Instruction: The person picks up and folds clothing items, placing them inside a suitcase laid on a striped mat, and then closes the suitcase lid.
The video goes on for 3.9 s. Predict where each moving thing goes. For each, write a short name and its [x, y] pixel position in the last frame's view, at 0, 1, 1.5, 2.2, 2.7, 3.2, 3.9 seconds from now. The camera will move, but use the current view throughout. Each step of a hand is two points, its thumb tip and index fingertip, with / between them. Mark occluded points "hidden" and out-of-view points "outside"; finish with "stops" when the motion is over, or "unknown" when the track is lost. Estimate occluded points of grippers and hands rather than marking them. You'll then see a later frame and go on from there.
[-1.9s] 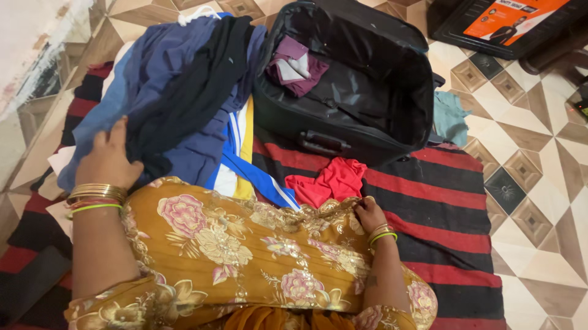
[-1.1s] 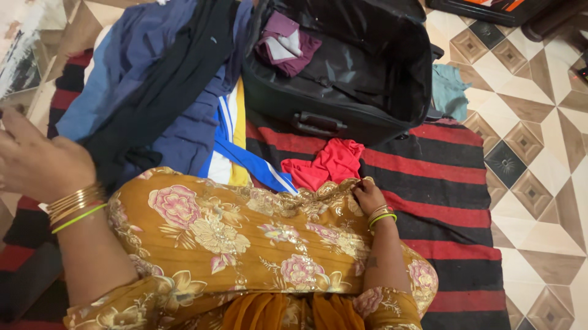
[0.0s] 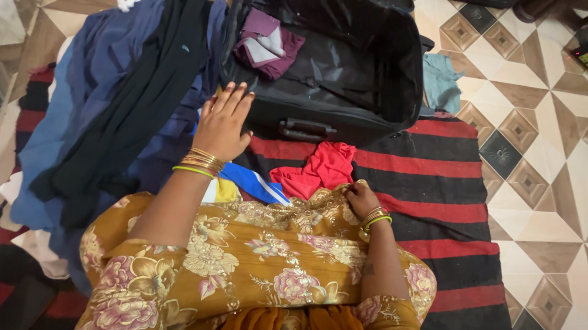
left hand: [246, 135]/[249, 94] [256, 148]/[262, 98] [253, 147]/[261, 100] [256, 153]/[262, 105] [259, 150]/[265, 100] stops
right hand: [347, 192]/[348, 191] [351, 155]/[363, 137] [318, 141]/[344, 106] [323, 134]/[341, 113] [293, 94]/[306, 90] [253, 87]/[256, 59] [262, 56]/[270, 48]

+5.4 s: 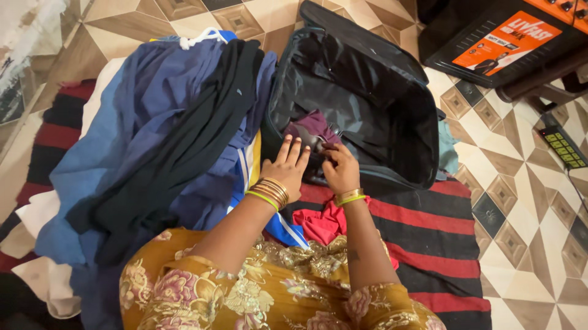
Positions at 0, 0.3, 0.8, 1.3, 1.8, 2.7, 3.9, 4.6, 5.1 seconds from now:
purple garment: [312, 130] [312, 132] [313, 131] [312, 130] [312, 130] [314, 132] [319, 138] stops
left hand: [295, 189]/[307, 148] [294, 189]/[308, 148] [292, 187]/[307, 150] [296, 189]/[309, 149] [294, 186]/[309, 149] [294, 190]/[308, 149] [296, 190]/[307, 153] [304, 182]/[310, 156] [312, 179]/[312, 152]
right hand: [328, 160]/[323, 151] [317, 154]/[324, 149] [321, 144]/[331, 145] [322, 152]/[326, 147] [324, 148]/[326, 143] [322, 147]/[327, 146] [317, 163]/[321, 153] [325, 167]/[328, 159] [322, 170]/[327, 158]

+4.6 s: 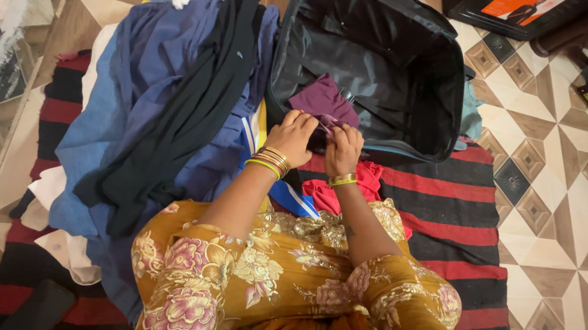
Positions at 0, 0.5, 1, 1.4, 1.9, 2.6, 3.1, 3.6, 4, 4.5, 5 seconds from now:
purple garment: [323, 104] [322, 104] [324, 104] [325, 104] [321, 104] [319, 104] [311, 114] stops
left hand: [307, 151]/[313, 123] [316, 148]/[315, 120] [315, 139]/[317, 121] [315, 137]/[313, 120] [309, 135]/[313, 110] [312, 124]/[317, 120] [306, 148]/[307, 137] [312, 144]/[305, 113] [303, 146]/[303, 116] [306, 137]/[326, 119] [302, 139]/[325, 121]
right hand: [330, 136]/[332, 126] [326, 138]/[331, 126] [324, 152]/[330, 127] [327, 150]/[332, 125] [336, 140]/[344, 121] [332, 141]/[343, 124] [330, 147]/[334, 131] [330, 144]/[338, 126] [329, 142]/[337, 132] [329, 148]/[333, 142] [327, 152]/[334, 148]

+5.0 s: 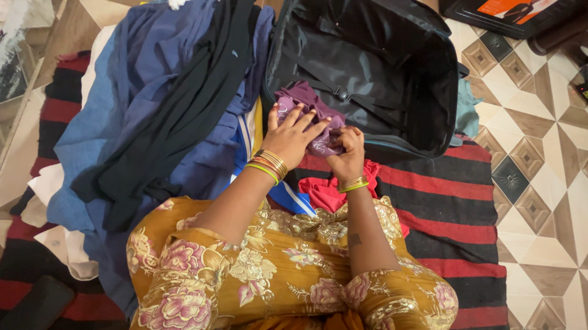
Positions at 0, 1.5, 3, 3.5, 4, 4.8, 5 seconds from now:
left hand: [303, 139]/[325, 120] [299, 143]/[320, 120] [301, 151]/[319, 121] [302, 152]/[319, 120] [303, 158]/[319, 122] [296, 154]/[322, 122] [296, 154]/[322, 122]
right hand: [328, 152]/[334, 148] [329, 151]/[331, 141] [321, 155]/[330, 124] [322, 155]/[331, 129] [328, 154]/[330, 129] [329, 159]/[331, 136] [330, 158]/[332, 138]

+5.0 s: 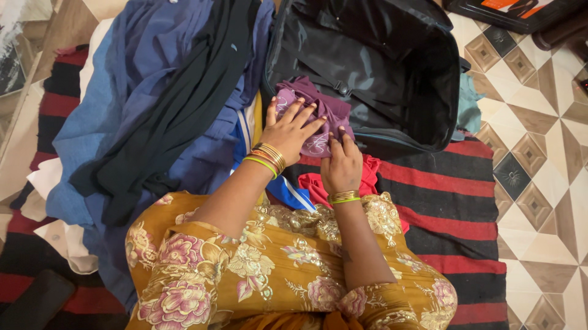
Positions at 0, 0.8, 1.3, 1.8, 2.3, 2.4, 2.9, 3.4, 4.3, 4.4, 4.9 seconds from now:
purple garment: [314, 115] [315, 115] [315, 117] [315, 116] [312, 111] [312, 112] [313, 119] [320, 126] [316, 134] [315, 133] [312, 142]
left hand: [296, 150]/[323, 119] [311, 143]/[333, 123] [307, 156]/[329, 136] [313, 164]/[318, 157] [307, 170]/[310, 165] [308, 170]/[311, 166] [324, 179]/[320, 175] [332, 178]/[336, 163] [299, 137]/[281, 117] [300, 135]/[275, 116] [312, 136]/[277, 121]
right hand: [330, 154]/[332, 135] [326, 162]/[327, 147] [325, 166]/[323, 154] [332, 175]/[329, 171] [338, 178]/[331, 169] [345, 171]/[336, 167] [347, 167]/[335, 163] [352, 172]/[319, 162] [312, 180]/[298, 185] [305, 179]/[298, 189] [279, 205]/[293, 212]

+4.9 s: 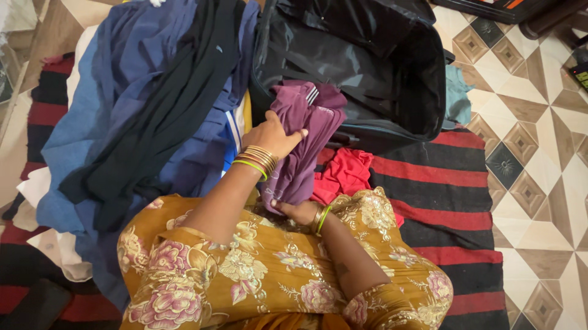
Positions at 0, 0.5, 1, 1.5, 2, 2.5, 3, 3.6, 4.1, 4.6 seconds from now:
purple garment: [305, 140] [300, 137] [299, 139] [296, 122] [305, 137] [310, 152] [306, 154] [301, 152] [299, 143] [296, 145]
left hand: [303, 134]/[269, 121] [310, 161]/[279, 137] [310, 153]/[291, 134] [303, 112]/[283, 87] [301, 183]/[284, 166] [308, 190]/[297, 191] [312, 151]/[287, 138] [302, 143]/[281, 132] [270, 102]/[260, 117] [263, 123]/[256, 117]
right hand: [275, 205]/[290, 212] [260, 219]/[257, 216] [295, 213]/[294, 209] [297, 195]/[291, 186] [330, 175]/[313, 168] [334, 179]/[314, 170] [336, 176]/[300, 176] [313, 187]/[303, 176] [316, 183]/[314, 168] [319, 176]/[310, 166]

